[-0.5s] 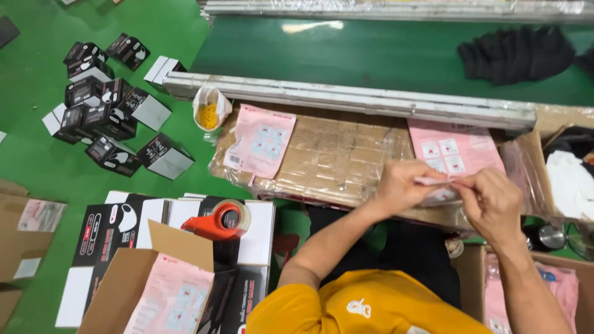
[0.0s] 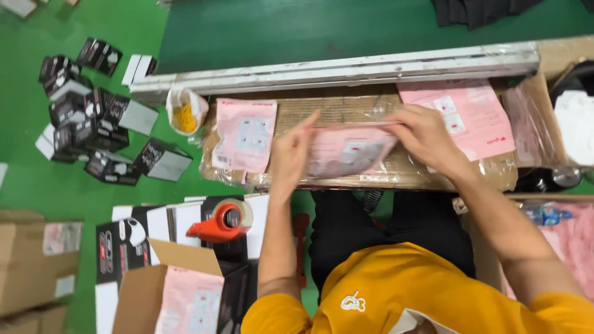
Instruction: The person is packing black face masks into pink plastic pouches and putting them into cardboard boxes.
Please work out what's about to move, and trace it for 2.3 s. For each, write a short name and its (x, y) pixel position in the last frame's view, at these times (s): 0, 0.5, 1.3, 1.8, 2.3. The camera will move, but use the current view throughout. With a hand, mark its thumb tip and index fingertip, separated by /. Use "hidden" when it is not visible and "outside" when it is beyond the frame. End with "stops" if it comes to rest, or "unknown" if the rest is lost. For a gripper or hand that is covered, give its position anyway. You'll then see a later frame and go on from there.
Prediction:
pink plastic pouch: (347, 149) (304, 146) (297, 138) stops
stack of black face masks: (483, 9) outside (395, 67) (371, 151) (376, 170)
left hand: (314, 127)/(320, 123) (268, 121)/(245, 112) (365, 118)/(311, 51) (376, 178)/(344, 126) (387, 191)/(343, 135)
right hand: (385, 126)/(383, 122) (427, 15)/outside (414, 62)/(386, 49) (375, 174)/(376, 135) (383, 154)/(382, 145)

